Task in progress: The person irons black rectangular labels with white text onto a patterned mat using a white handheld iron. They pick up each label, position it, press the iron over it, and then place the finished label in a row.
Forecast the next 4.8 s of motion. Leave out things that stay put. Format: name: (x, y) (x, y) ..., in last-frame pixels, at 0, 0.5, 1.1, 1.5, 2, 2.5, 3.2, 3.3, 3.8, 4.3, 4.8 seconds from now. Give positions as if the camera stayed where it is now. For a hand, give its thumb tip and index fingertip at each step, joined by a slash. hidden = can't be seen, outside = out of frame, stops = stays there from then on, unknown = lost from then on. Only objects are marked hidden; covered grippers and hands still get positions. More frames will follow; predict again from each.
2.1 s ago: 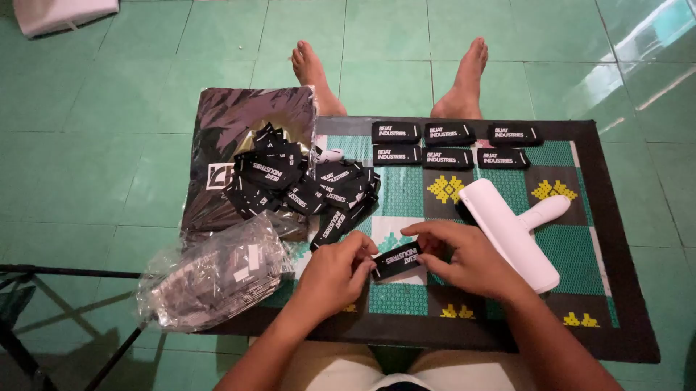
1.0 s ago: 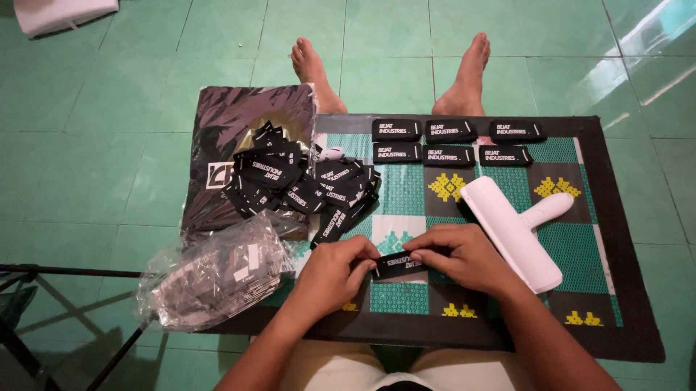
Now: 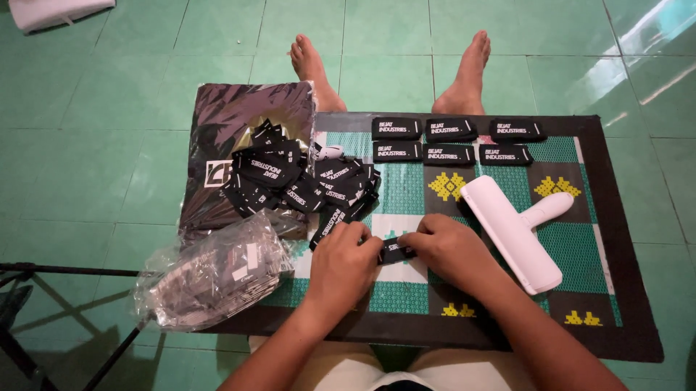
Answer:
black label with white text: (398, 250) (397, 249) (392, 251) (394, 250) (399, 248) (396, 248) (387, 251) (382, 252) (386, 251) (394, 250) (386, 253)
white T-shaped handheld iron: (515, 230) (515, 230) (515, 230) (515, 230) (515, 230) (510, 232) (431, 268) (423, 270) (427, 269) (443, 267) (433, 269)
left hand: (375, 245)/(373, 252) (381, 258)/(375, 250) (382, 259)/(377, 251) (377, 295)/(380, 265) (376, 298)/(377, 270) (375, 300)/(376, 270) (365, 295)/(377, 270) (365, 295)/(377, 268) (365, 294)/(376, 268) (367, 294)/(376, 270) (369, 303)/(378, 268)
right hand: (413, 242)/(407, 242) (418, 240)/(408, 241) (399, 251)/(399, 245) (398, 255)/(397, 241) (415, 256)/(414, 234) (497, 240)/(499, 186) (411, 269)/(417, 217) (403, 270)/(406, 221) (401, 268)/(400, 220) (419, 267)/(420, 220) (413, 271)/(413, 218)

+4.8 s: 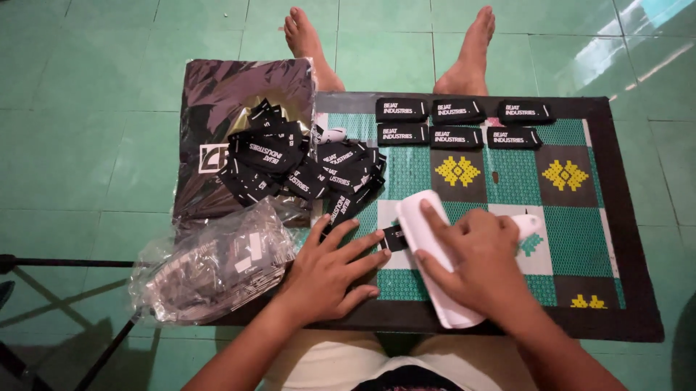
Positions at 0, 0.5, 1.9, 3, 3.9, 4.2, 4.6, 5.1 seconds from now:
white T-shaped handheld iron: (444, 254) (428, 258) (444, 253) (478, 238) (431, 256) (436, 255) (458, 252) (446, 255)
left hand: (379, 289)/(387, 254) (377, 290)/(386, 255) (380, 304)/(389, 253) (382, 310)/(389, 254) stops
right hand: (422, 257)/(422, 202) (404, 259)/(397, 215) (419, 255)/(420, 204) (455, 236)/(459, 185) (406, 254)/(394, 211) (412, 254)/(403, 210) (432, 250)/(428, 205) (420, 252)/(419, 203)

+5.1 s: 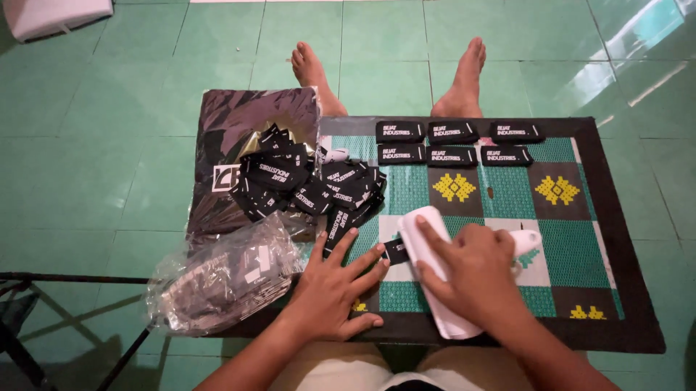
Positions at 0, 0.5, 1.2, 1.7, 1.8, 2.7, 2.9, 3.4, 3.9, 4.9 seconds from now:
white T-shaped handheld iron: (445, 267) (424, 270) (427, 269) (438, 267) (441, 266) (479, 259) (488, 255) (430, 263) (446, 258) (493, 250)
right hand: (420, 265)/(418, 218) (399, 264)/(390, 224) (404, 266)/(394, 223) (413, 264)/(404, 221) (415, 263)/(405, 219) (454, 258)/(452, 213) (479, 237)/(480, 192) (407, 264)/(398, 222) (422, 254)/(411, 215) (434, 250)/(428, 232)

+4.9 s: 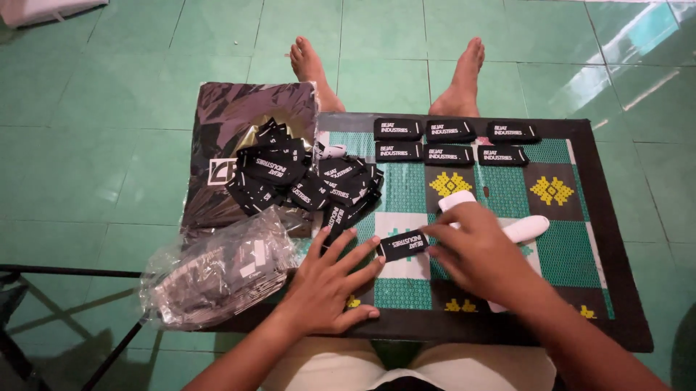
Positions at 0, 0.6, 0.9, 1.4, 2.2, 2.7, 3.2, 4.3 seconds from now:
black label with white text: (403, 244) (398, 251) (401, 251) (392, 221) (451, 206) (457, 208) (481, 174) (500, 151)
left hand: (379, 313)/(383, 260) (377, 309)/(378, 259) (377, 310)/(379, 261) (390, 264)/(364, 214) (441, 218)/(441, 198) (436, 213)/(442, 201) (460, 172)/(465, 164) (481, 145)/(480, 143)
right hand: (431, 247)/(425, 230) (383, 241)/(384, 238) (380, 236)/(387, 233) (400, 216)/(402, 219) (471, 200)/(473, 176) (476, 200)/(470, 180) (501, 175)/(505, 147) (515, 153)/(516, 144)

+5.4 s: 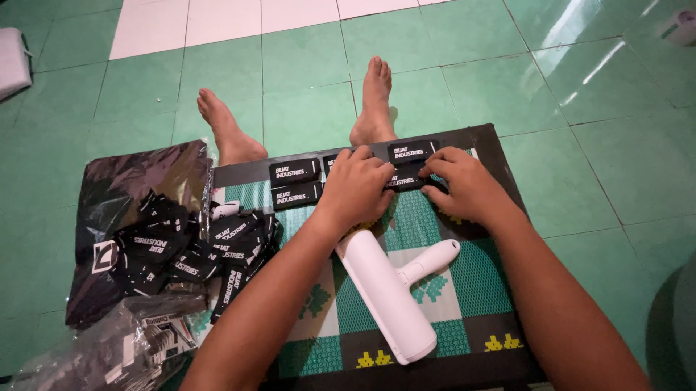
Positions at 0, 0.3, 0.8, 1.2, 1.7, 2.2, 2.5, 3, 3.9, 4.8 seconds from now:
left hand: (388, 194)/(383, 180) (386, 195)/(381, 182) (386, 195)/(380, 184) (386, 194)/(382, 182) (383, 195)/(380, 185) (384, 195)/(379, 185) (385, 195)/(379, 186) (394, 197)/(384, 181) (386, 192)/(384, 189) (380, 209)/(382, 197)
right hand: (425, 190)/(425, 177) (428, 188)/(429, 182) (425, 182)/(427, 179) (421, 189)/(426, 180) (420, 199)/(423, 183) (418, 196)/(420, 181) (417, 186)/(418, 179) (423, 189)/(423, 178) (424, 190)/(422, 178) (405, 193)/(406, 178)

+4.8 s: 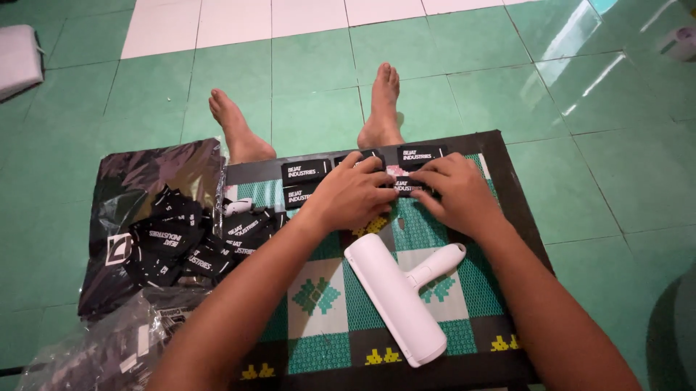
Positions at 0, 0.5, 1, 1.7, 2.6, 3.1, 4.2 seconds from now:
left hand: (389, 209)/(391, 197) (391, 195)/(393, 183) (395, 195)/(393, 182) (394, 194)/(393, 185) (399, 186)/(392, 183) (402, 191)/(383, 179) (358, 125)/(396, 98)
right hand: (414, 194)/(415, 179) (412, 198)/(413, 186) (412, 199)/(414, 187) (413, 191)/(412, 179) (416, 193)/(414, 178) (438, 193)/(436, 179) (440, 196)/(439, 180)

